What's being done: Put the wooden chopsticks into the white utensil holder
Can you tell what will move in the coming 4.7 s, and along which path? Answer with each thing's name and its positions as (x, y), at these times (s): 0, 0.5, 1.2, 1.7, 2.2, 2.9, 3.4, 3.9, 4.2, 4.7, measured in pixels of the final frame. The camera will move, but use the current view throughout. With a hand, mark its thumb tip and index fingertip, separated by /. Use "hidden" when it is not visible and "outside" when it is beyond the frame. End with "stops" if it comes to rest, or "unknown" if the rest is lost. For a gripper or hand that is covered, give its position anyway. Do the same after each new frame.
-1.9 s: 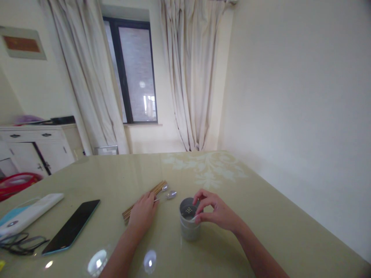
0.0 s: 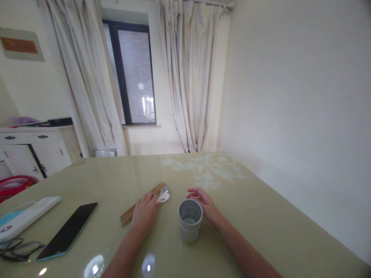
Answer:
white utensil holder: (190, 221) (190, 221) (181, 212) (162, 194) (162, 196) (196, 222) (200, 227) stops
left hand: (157, 202)/(158, 200) (157, 200)/(158, 197) (186, 221)/(183, 197) (167, 199)/(151, 181) (161, 195)/(153, 201) (193, 231)/(190, 204) (156, 198)/(156, 194) (145, 202)/(141, 204) (144, 204)/(140, 209) (135, 210)/(137, 209)
right hand: (189, 197)/(188, 192) (192, 192)/(186, 195) (198, 190)/(187, 194) (197, 190)/(193, 192) (202, 186)/(212, 199) stops

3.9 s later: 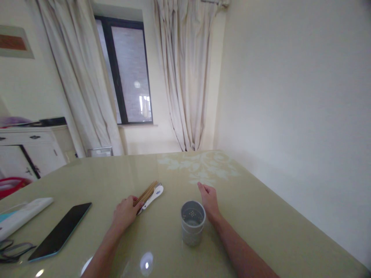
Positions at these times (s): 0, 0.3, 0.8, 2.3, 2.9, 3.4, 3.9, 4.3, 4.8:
bunch of wooden chopsticks: (140, 202) (141, 201) (139, 201) (179, 199) (162, 192) (156, 198) (158, 197) (159, 196) (152, 203)
wooden chopstick: hidden hidden hidden hidden (178, 198) (206, 175) (196, 194) (193, 196) (193, 196)
left hand: (140, 201)/(137, 202) (139, 203)/(136, 208) (130, 208)/(132, 207) (178, 202)/(178, 213) (160, 198)/(160, 201) (154, 202)/(151, 200) (154, 201)/(154, 201) (158, 197)/(160, 199) (177, 203)/(178, 203)
right hand: (199, 182)/(206, 193) (199, 182)/(206, 193) (199, 182)/(206, 194) (186, 190)/(181, 189) (189, 185)/(187, 183) (223, 170)/(222, 166) (201, 179)/(198, 174) (196, 179)/(191, 185) (183, 197)/(181, 193)

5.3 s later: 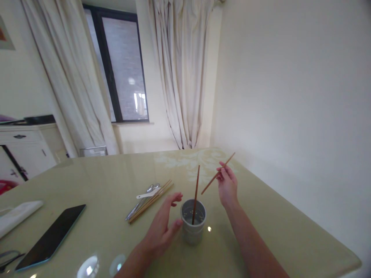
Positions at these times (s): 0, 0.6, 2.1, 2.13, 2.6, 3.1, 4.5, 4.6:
bunch of wooden chopsticks: (150, 202) (150, 202) (157, 197) stops
wooden chopstick: (219, 173) (197, 194) (193, 195) (193, 195) (193, 195) hidden hidden hidden
wooden chopstick: hidden hidden (204, 173) (209, 173) (199, 191) (195, 197) stops
wooden chopstick: hidden hidden hidden hidden hidden (163, 203) (208, 190) (203, 194)
left hand: (180, 217)/(180, 195) (185, 220)/(181, 195) (158, 198)/(160, 198) (156, 198)/(157, 199) (151, 203)/(152, 205) (162, 204)/(163, 206) (152, 201)/(153, 202) (152, 200)/(153, 201)
right hand: (220, 168)/(220, 164) (199, 179)/(195, 189) (211, 171)/(209, 168) (216, 169)/(214, 165) (202, 176)/(195, 181) (183, 191)/(184, 201) (214, 175)/(210, 178) (208, 177)/(204, 185)

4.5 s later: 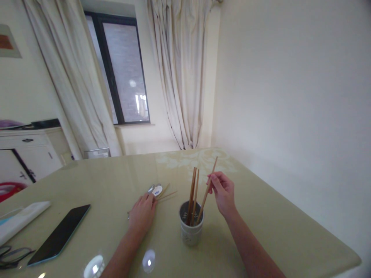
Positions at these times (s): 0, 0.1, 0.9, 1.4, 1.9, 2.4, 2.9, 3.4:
white ceramic spoon: (157, 192) (157, 192) (157, 192) (157, 192) (157, 192) (157, 192) (155, 192) (162, 197)
wooden chopstick: hidden hidden (211, 174) (208, 186) (202, 198) (202, 198) hidden hidden
wooden chopstick: hidden hidden (165, 199) (164, 201) (176, 200) (215, 179) (204, 189) hidden
left hand: (153, 201)/(155, 201) (154, 199)/(155, 200) (164, 201)/(167, 199) (162, 202)/(164, 203) (174, 204)/(180, 197) (157, 196)/(161, 190) (152, 200)/(154, 194) (158, 200)/(162, 202)
right hand: (212, 174)/(209, 178) (208, 177)/(203, 184) (218, 169)/(214, 173) (213, 173)/(204, 172) (188, 186)/(187, 192) (222, 168)/(219, 167) (208, 177)/(204, 173) (192, 182)/(194, 192)

